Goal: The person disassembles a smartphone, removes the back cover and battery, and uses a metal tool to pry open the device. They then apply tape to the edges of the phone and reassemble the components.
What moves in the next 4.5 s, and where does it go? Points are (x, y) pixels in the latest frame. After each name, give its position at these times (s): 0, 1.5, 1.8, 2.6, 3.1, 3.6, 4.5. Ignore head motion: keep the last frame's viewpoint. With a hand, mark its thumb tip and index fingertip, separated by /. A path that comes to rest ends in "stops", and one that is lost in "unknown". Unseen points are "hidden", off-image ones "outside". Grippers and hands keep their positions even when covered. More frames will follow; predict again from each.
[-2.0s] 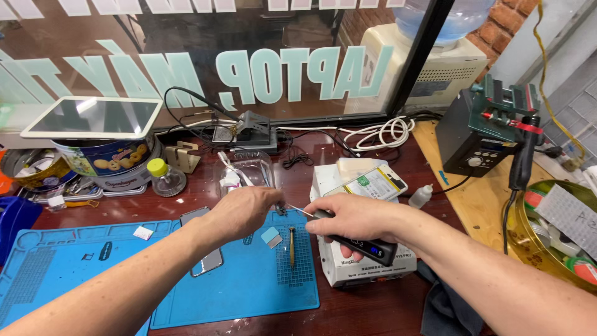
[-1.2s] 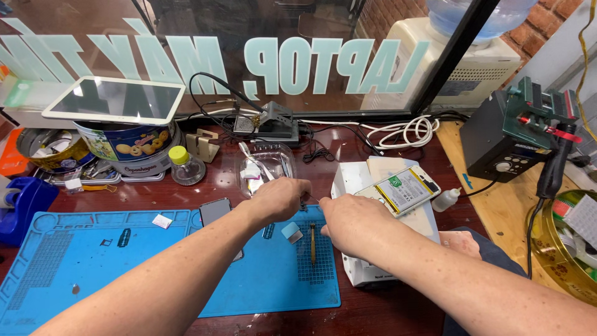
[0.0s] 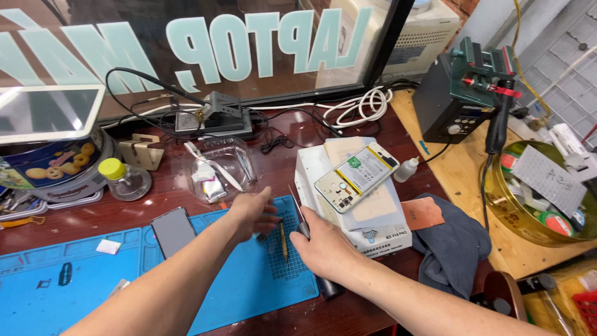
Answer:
black electric rotary tool: (317, 264) (96, 291) stops
brass precision screwdriver: (284, 240) (322, 125) (415, 119) (394, 125) (394, 121) (382, 123) (376, 127)
opened smartphone with exposed battery: (356, 176) (356, 176) (376, 182) (384, 172) (381, 169) (379, 171) (375, 169)
left hand: (272, 189)/(276, 201) (273, 158)/(269, 159) (353, 189)/(332, 163) (377, 192)/(361, 174) (376, 194)/(360, 178) stops
right hand: (290, 232)/(304, 202) (318, 126)/(322, 119) (407, 120)/(411, 105) (387, 125)/(388, 112) (388, 125)/(389, 113) (375, 124)/(380, 118) (371, 123)/(359, 118)

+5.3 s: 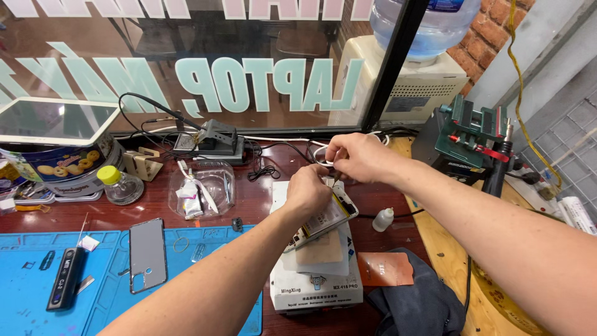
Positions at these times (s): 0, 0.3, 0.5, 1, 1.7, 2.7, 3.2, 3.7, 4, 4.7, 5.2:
brass precision screwdriver: (338, 171) (337, 173) (337, 172) (353, 156) (375, 169) (352, 169) (350, 167) (342, 164) (348, 161) (369, 163) (351, 169)
left hand: (328, 188)/(329, 172) (331, 190)/(332, 182) (331, 190)/(333, 184) (330, 187)/(332, 186) (334, 194)/(334, 184) (325, 189)/(330, 166) (327, 189)/(331, 166) (327, 189)/(332, 164) (334, 190)/(334, 167) (243, 179)/(245, 173) (207, 228)/(205, 226)
right hand: (338, 164)/(332, 158) (338, 168)/(330, 161) (339, 165)/(329, 162) (349, 159)/(345, 155) (368, 170)/(365, 164) (349, 166)/(348, 155) (350, 163)/(346, 155) (339, 167)/(336, 160) (344, 162)/(342, 156) (363, 159)/(362, 153) (346, 164)/(346, 159)

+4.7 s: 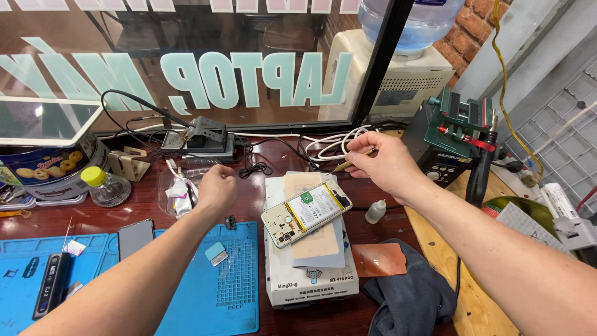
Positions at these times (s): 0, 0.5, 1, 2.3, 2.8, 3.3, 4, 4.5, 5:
brass precision screwdriver: (354, 161) (337, 167) (359, 171) (354, 174) (346, 173) (355, 178) (363, 182) (363, 190) (359, 193)
opened smartphone with exposed battery: (306, 212) (306, 212) (306, 212) (324, 203) stops
left hand: (228, 181)/(230, 175) (193, 234)/(191, 232) (194, 219)/(195, 221) (336, 222)/(312, 203) stops
right hand: (349, 156)/(347, 150) (333, 162)/(332, 157) (355, 167)/(354, 158) (352, 171)/(349, 161) (343, 172)/(336, 163) (352, 175)/(346, 165) (362, 180)/(355, 168) (361, 188)/(352, 178) (352, 187)/(350, 180)

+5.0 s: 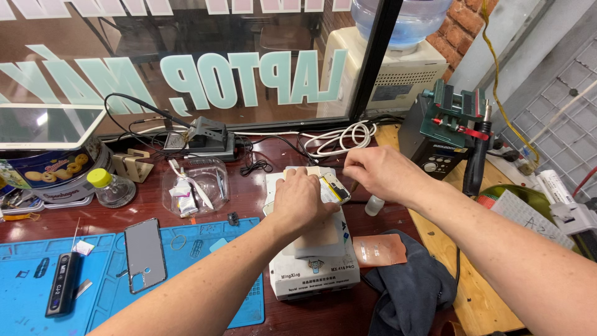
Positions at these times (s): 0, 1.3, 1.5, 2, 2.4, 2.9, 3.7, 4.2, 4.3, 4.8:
brass precision screwdriver: (357, 182) (357, 181) (361, 178) (347, 171) (340, 170) (338, 168) (358, 170) (358, 169) (357, 168) (353, 162)
opened smartphone with exposed battery: (326, 192) (326, 195) (326, 195) (324, 202) (307, 206) (307, 206) (311, 205) (314, 202) (313, 202) (321, 205)
left hand: (336, 211)/(311, 191) (335, 213)/(310, 193) (336, 213)/(311, 193) (328, 193)/(321, 190) (207, 207)/(208, 204) (196, 233)/(197, 227) (311, 208)/(295, 183) (321, 221)/(299, 201) (323, 221)/(300, 198) (323, 187)/(320, 186)
right hand: (349, 176)/(347, 170) (355, 177)/(347, 173) (360, 177)/(348, 170) (345, 165)/(339, 156) (334, 167)/(330, 159) (334, 164)/(332, 158) (358, 165)/(351, 159) (356, 162)/(350, 155) (354, 160)/(351, 153) (352, 156)/(347, 148)

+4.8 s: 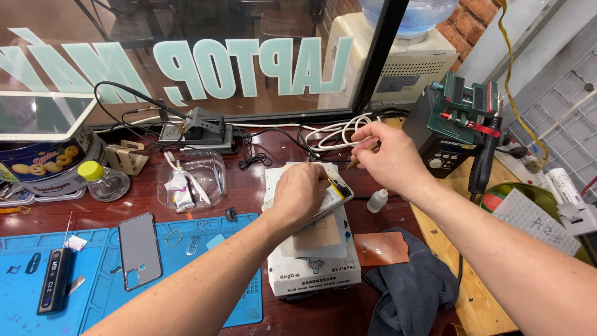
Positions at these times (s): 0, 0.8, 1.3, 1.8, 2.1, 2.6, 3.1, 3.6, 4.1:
left hand: (328, 182)/(325, 181) (318, 184)/(326, 174) (325, 178)/(327, 171) (324, 181)/(329, 174) (325, 181)/(329, 173) stops

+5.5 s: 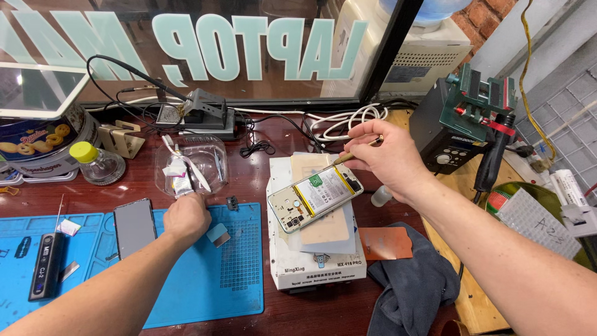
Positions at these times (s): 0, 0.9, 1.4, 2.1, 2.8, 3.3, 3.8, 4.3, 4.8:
brass precision screwdriver: (353, 154) (193, 146) (163, 234) (195, 244) stops
opened smartphone with exposed battery: (315, 197) (315, 197) (313, 199) (314, 193) (312, 156) (311, 151) (307, 158) (318, 163) (315, 158)
left hand: (198, 212)/(201, 211) (202, 121)/(214, 131) (179, 233)/(170, 230) (278, 203)/(273, 202) (244, 127)/(279, 137) (315, 135)/(311, 133) (311, 135)/(306, 140) (293, 161)/(295, 148) (302, 152)/(297, 142)
right hand: (350, 146)/(349, 137) (232, 135)/(228, 135) (316, 149)/(314, 143) (358, 183)/(354, 172) (349, 171)/(343, 178) (335, 184)/(329, 188) (318, 174)/(311, 152) (334, 174)/(331, 133) (330, 167)/(337, 128)

